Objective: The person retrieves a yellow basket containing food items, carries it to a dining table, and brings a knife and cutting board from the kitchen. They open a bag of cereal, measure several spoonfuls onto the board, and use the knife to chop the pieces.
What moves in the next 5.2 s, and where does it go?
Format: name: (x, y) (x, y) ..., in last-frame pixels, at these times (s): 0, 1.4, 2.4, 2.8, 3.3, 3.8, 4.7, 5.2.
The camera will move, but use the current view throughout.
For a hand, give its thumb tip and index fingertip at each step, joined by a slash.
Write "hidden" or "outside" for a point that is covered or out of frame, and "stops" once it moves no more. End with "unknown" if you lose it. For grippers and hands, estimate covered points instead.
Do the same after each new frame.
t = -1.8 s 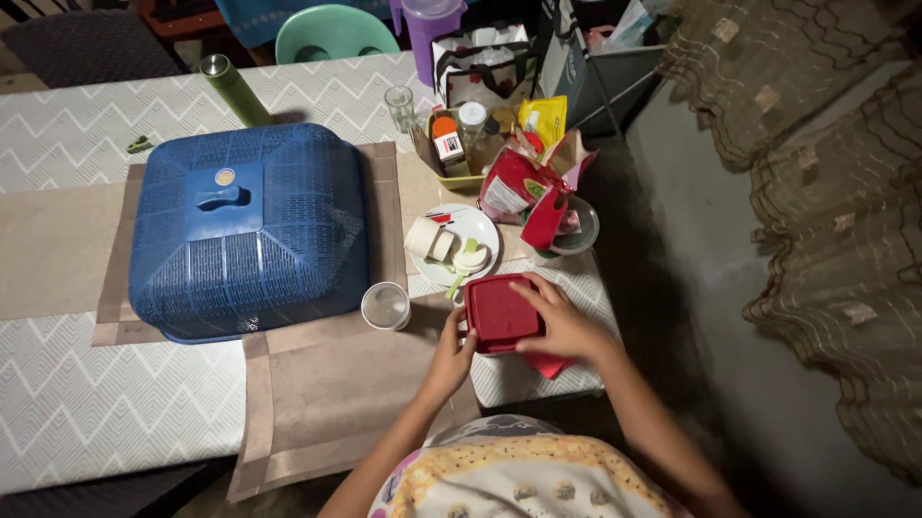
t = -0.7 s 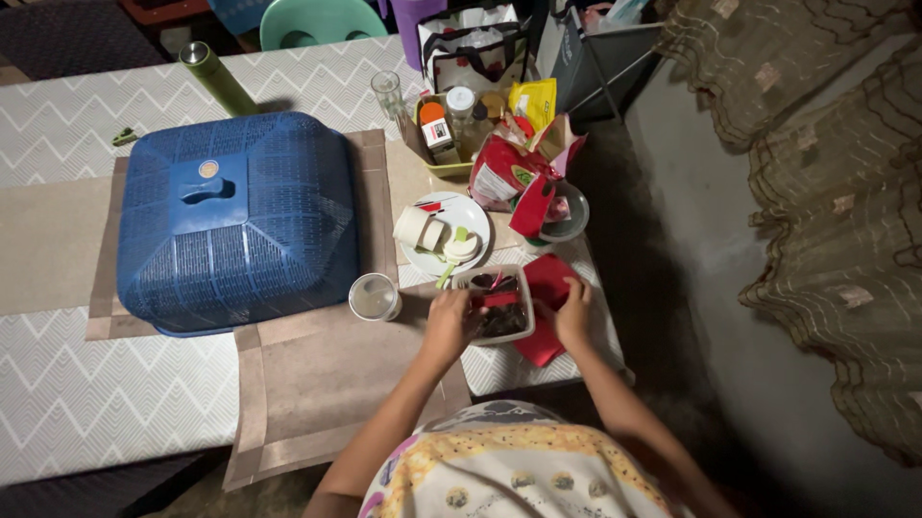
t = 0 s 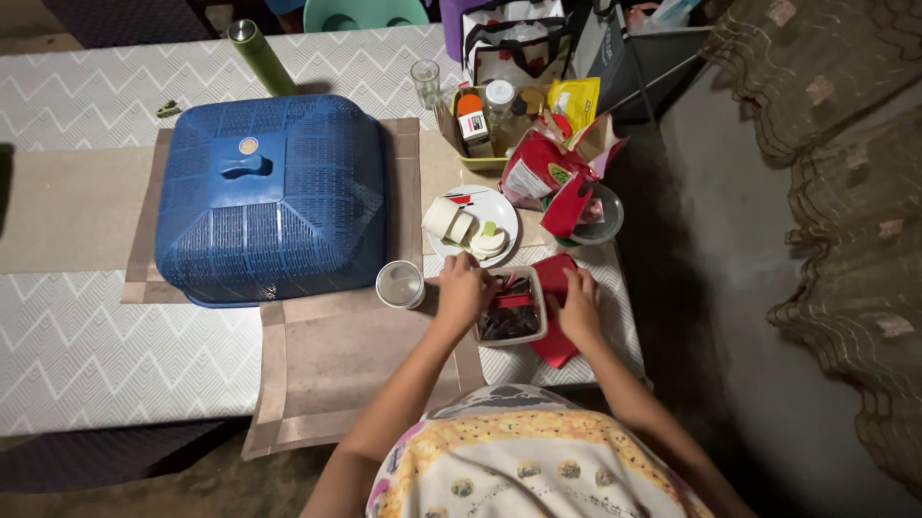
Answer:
dark red square lid: (559, 281) (557, 291) (492, 307) (530, 303) stops
metal spoon: hidden (455, 273) (429, 283) (438, 283) (491, 291) (484, 289) (459, 360) outside
tall white cup: (401, 285) (401, 285) (401, 285) (401, 285) (409, 292) (389, 296) (479, 437) outside
left hand: (501, 282)/(489, 278) (447, 251)/(452, 252) (435, 289)/(438, 282) (435, 294)/(433, 278) (435, 310)/(377, 283) (427, 308)/(386, 284) (514, 423)/(455, 389) outside
right hand: (550, 297)/(566, 269) (550, 306)/(576, 278) (486, 325)/(476, 273) (453, 317)/(445, 305) (491, 315)/(504, 333) (487, 320)/(495, 332) (512, 439)/(471, 359) outside

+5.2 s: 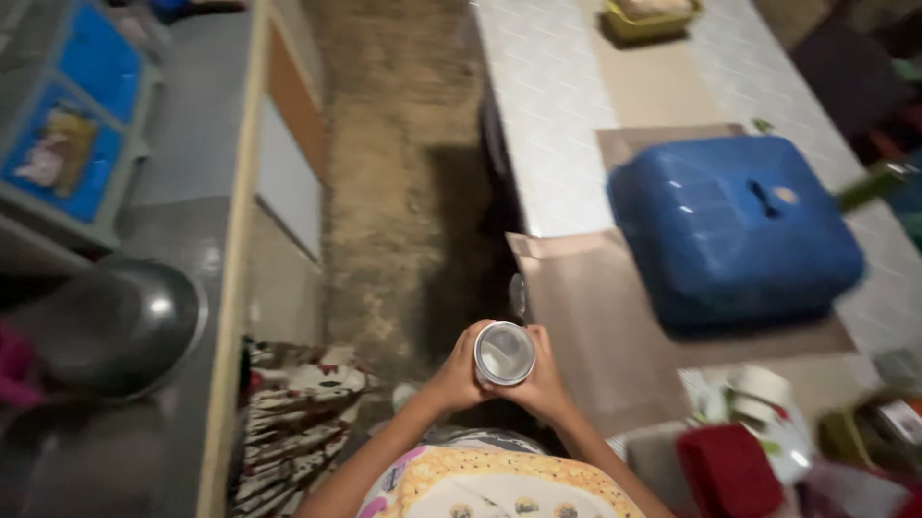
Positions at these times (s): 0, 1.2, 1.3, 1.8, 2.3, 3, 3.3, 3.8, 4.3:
metal spoon: (519, 304) (318, 123) (335, 101) (414, 25) outside outside outside outside hidden
tall white cup: (504, 354) (297, 141) (312, 116) (376, 5) outside outside outside outside outside
left hand: (508, 387)/(492, 325) (343, 208)/(318, 174) (352, 185)/(335, 152) (402, 91)/(403, 59) (409, 31)/(422, 7) outside outside outside outside
right hand: (483, 386)/(505, 333) (312, 191)/(317, 141) (322, 162)/(331, 118) (381, 66)/(405, 35) (395, 6)/outside outside outside outside outside

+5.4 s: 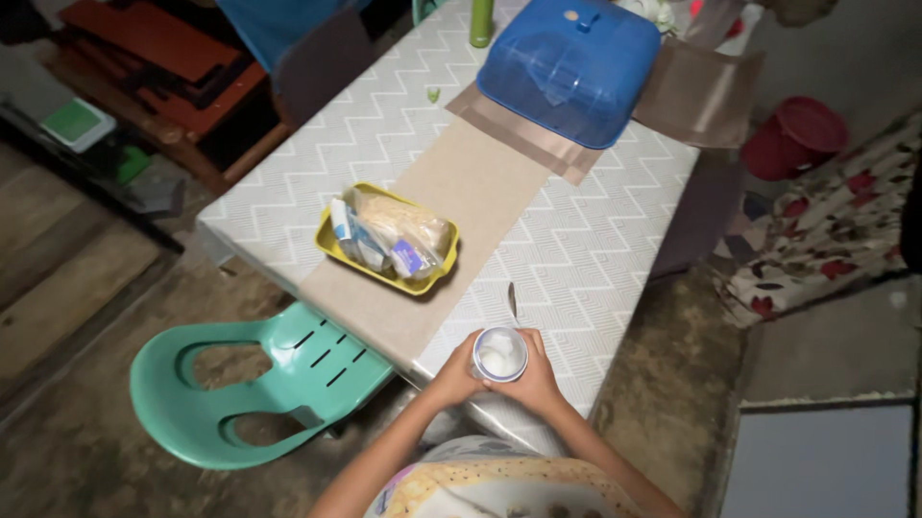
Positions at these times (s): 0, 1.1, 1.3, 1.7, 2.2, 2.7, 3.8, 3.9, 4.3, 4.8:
metal spoon: (513, 307) (521, 259) (513, 244) (513, 241) (505, 244) (505, 244) hidden hidden hidden hidden
tall white cup: (500, 354) (504, 245) (504, 245) (504, 245) (504, 245) (504, 245) hidden hidden hidden hidden
left hand: (496, 386)/(489, 332) (509, 294)/(481, 256) (502, 305)/(483, 276) (492, 307)/(497, 293) (478, 314)/(486, 307) (576, 418)/(587, 414) outside outside outside outside
right hand: (485, 383)/(510, 333) (534, 280)/(530, 270) (524, 253)/(528, 256) (523, 239)/(523, 233) (548, 315)/(544, 308) (628, 464)/(629, 456) outside outside outside outside

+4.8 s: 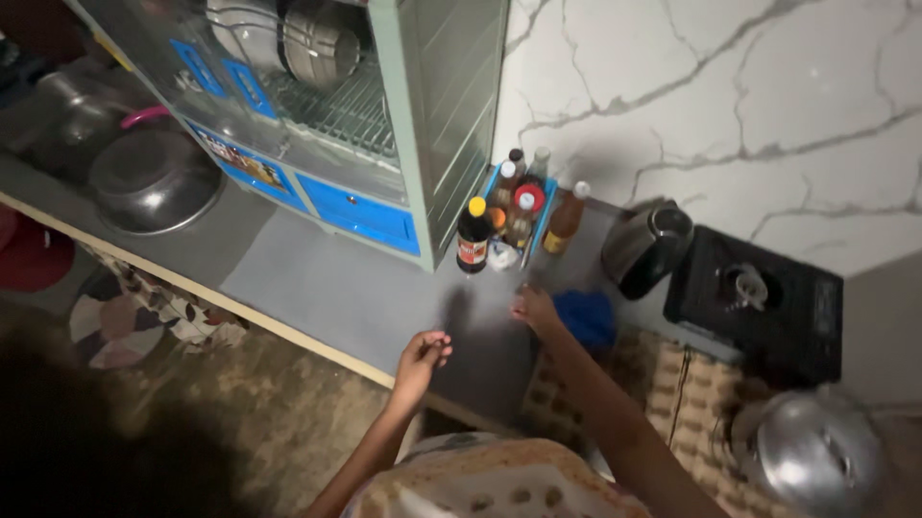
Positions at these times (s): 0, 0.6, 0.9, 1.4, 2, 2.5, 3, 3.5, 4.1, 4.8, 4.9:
steel kitchen knife: (530, 248) (540, 239) (540, 246) (394, 290) (262, 317) (210, 280) (187, 208) (213, 160) (261, 118) (280, 109) (279, 107)
white cutting board: hidden hidden hidden hidden hidden (255, 126) (255, 126) (255, 126) (255, 126) (286, 46) (285, 53)
left hand: (437, 343)/(442, 335) (468, 308)/(472, 303) (470, 302)/(475, 296) (424, 327)/(429, 323) (236, 369)/(241, 350) (159, 307)/(170, 296) (104, 196)/(127, 202) (120, 130)/(133, 136) (176, 81)/(186, 86) (196, 71)/(203, 75) (195, 68)/(202, 73)
right hand: (521, 278)/(516, 283) (520, 239)/(519, 245) (521, 267)/(521, 274) (421, 345)/(418, 343) (231, 381)/(222, 369) (151, 303)/(161, 316) (141, 202)/(141, 231) (153, 160)/(150, 172) (223, 93)/(236, 96) (261, 59)/(269, 72) (254, 69)/(264, 79)

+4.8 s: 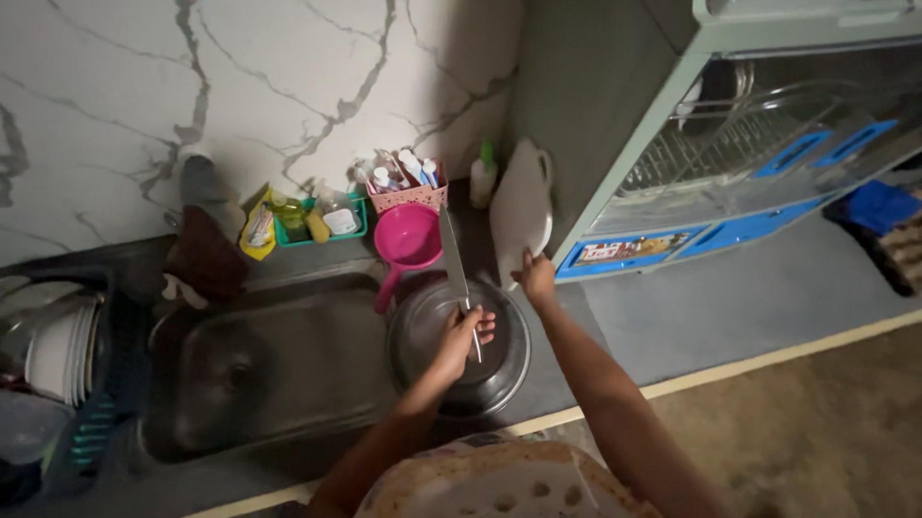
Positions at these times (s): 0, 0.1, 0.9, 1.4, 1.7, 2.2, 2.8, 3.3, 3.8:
steel kitchen knife: (460, 283) (457, 280) (504, 332) (815, 479) outside outside outside outside hidden
white cutting board: (520, 216) (521, 223) (637, 368) outside outside outside hidden hidden hidden
left hand: (477, 311)/(479, 310) (476, 308)/(478, 308) (521, 369)/(528, 360) outside outside outside outside outside unknown
right hand: (524, 248)/(522, 255) (520, 264)/(521, 267) (642, 455)/(633, 442) outside outside outside outside unknown

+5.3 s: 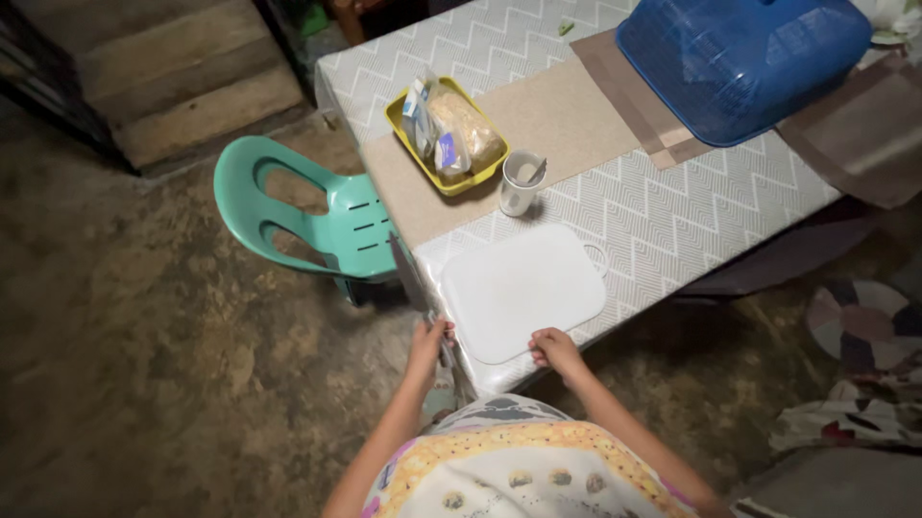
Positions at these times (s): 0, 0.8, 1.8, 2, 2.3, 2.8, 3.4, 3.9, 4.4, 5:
steel kitchen knife: (421, 299) (551, 291) (529, 281) (530, 275) (518, 270) (520, 261) (544, 277) stops
white cutting board: (523, 291) (545, 270) stops
clear bag of cereal: (465, 127) (465, 127) (465, 127) (465, 127) (465, 127) (465, 127) (465, 127) (465, 127) (491, 136) (495, 141)
left hand: (439, 318)/(445, 323) (475, 330)/(465, 312) (490, 314)/(468, 300) (472, 315)/(461, 305) (448, 294)/(444, 290) (399, 249)/(389, 269) (425, 217)/(429, 204) (430, 114)/(432, 117) (451, 77)/(445, 81) (456, 79)/(453, 98)
right hand: (535, 334)/(530, 337) (525, 320)/(532, 316) (550, 309)/(549, 287) (550, 307)/(546, 286) (533, 303)/(532, 287) (507, 275)/(517, 257) (480, 221)/(481, 218) (484, 156)/(487, 155) (510, 136)/(522, 143) (505, 128)/(504, 143)

